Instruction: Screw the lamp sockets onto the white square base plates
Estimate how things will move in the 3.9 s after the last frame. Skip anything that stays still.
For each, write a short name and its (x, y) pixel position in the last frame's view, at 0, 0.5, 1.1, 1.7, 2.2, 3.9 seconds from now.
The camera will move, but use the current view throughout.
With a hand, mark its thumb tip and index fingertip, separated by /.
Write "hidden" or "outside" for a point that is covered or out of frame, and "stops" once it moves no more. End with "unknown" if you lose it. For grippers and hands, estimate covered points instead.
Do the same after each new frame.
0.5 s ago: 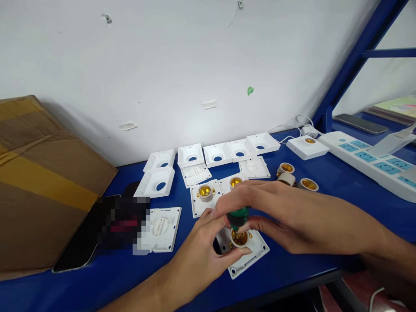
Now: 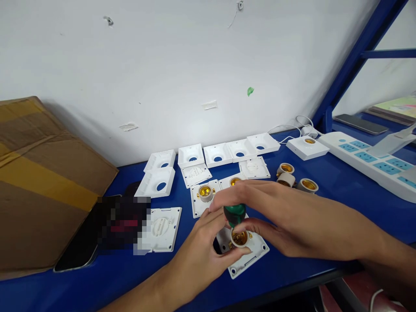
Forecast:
green and black screwdriver: (235, 216) (235, 216) (233, 221) (268, 136) (271, 136) (297, 121)
left hand: (248, 246)/(241, 233) (247, 246)/(241, 233) (245, 245)/(242, 229) (250, 267)/(242, 233) (250, 252)/(246, 234) unknown
right hand: (248, 222)/(211, 211) (250, 222)/(211, 212) (241, 231)/(215, 218) (252, 159)/(253, 115) (257, 145)/(264, 117) (275, 125)/(297, 104)

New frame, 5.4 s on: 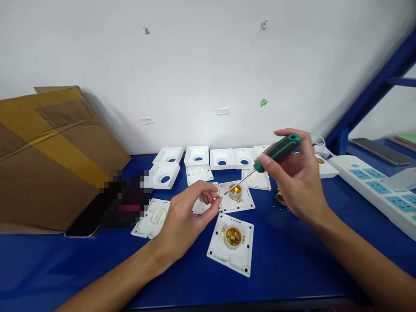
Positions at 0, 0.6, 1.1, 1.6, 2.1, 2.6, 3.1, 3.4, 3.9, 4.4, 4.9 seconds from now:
green and black screwdriver: (270, 159) (260, 167) (256, 172) (256, 177) (256, 178) (257, 176) (268, 169) (266, 182) (255, 196) (252, 202) (257, 194)
small metal screw: (221, 197) (218, 202) (218, 203) (218, 202) (220, 202) (220, 204) (221, 204) (226, 227) (229, 232) (225, 234) (226, 227)
left hand: (218, 199)/(220, 196) (219, 204)/(220, 204) (219, 203)/(218, 205) (220, 203)/(217, 207) (220, 204)/(218, 205) (221, 206)/(222, 207) (224, 218)/(222, 200) (224, 256)/(234, 221) (230, 251)/(237, 230) (231, 255)/(235, 233) (230, 255)/(236, 230)
right hand: (258, 158)/(275, 139) (251, 166)/(269, 143) (249, 174)/(264, 148) (250, 182)/(261, 151) (249, 184)/(260, 152) (250, 182)/(261, 149) (260, 173)/(274, 140) (255, 189)/(262, 155) (245, 207)/(242, 174) (244, 215)/(239, 180) (248, 206)/(247, 173)

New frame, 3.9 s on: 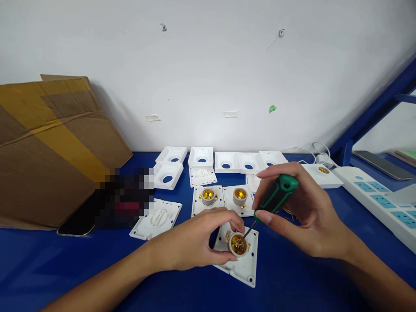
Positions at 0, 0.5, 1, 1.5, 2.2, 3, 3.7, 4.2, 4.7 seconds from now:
green and black screwdriver: (272, 203) (268, 209) (274, 201) (285, 179) (291, 180) (261, 211) (260, 214) (254, 219) (253, 214)
small metal screw: (243, 239) (239, 242) (240, 235) (271, 218) (258, 226) (234, 239) (232, 238) hidden hidden
right hand: (258, 213)/(259, 179) (257, 222)/(256, 185) (261, 213)/(264, 178) (274, 187)/(274, 162) (276, 184)/(283, 157) (251, 227)/(247, 195) (252, 229)/(246, 198) (248, 238)/(239, 194) (250, 232)/(234, 190)

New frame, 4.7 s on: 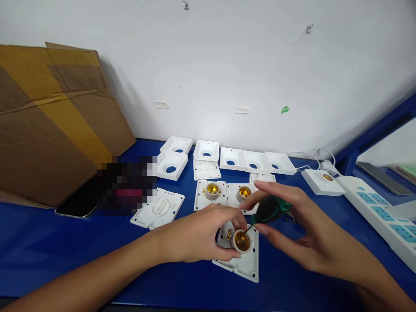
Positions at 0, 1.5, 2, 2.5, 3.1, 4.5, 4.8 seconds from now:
green and black screwdriver: (266, 212) (267, 228) (270, 219) (271, 229) (269, 222) (267, 228) (268, 225)
right hand: (259, 230)/(251, 186) (257, 254)/(246, 212) (258, 240)/(255, 194) (261, 246)/(253, 209) (261, 242)/(257, 198) (268, 246)/(251, 213) (261, 241)/(243, 215)

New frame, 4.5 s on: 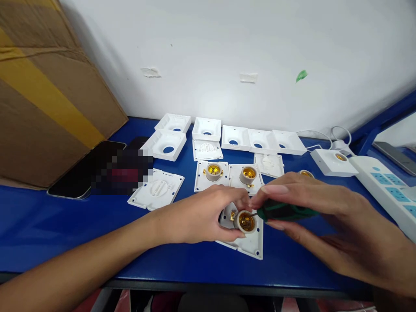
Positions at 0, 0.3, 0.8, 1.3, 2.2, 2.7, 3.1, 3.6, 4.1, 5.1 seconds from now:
green and black screwdriver: (278, 211) (278, 207) (284, 220) (275, 206) (277, 209) (282, 209) (286, 218) (296, 208) (285, 205) (280, 223)
right hand: (275, 229)/(260, 195) (268, 224)/(249, 197) (277, 238)/(264, 208) (273, 233)/(265, 187) (267, 226)/(259, 187) (270, 226)/(260, 188) (282, 232)/(259, 195) (276, 227)/(247, 203) (280, 219)/(243, 224) (271, 232)/(261, 211)

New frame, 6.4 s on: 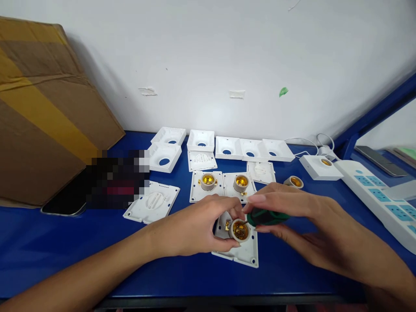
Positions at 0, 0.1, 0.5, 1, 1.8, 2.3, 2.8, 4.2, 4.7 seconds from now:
green and black screwdriver: (263, 218) (264, 220) (265, 229) (268, 218) (269, 221) (268, 210) (267, 214) (270, 201) (269, 212)
right hand: (268, 232)/(252, 204) (267, 232)/(250, 208) (265, 236)/(244, 211) (262, 244)/(246, 202) (266, 240)/(250, 203) (253, 231)/(247, 194) (254, 229)/(254, 185) (254, 223)/(254, 175) (263, 230)/(261, 201)

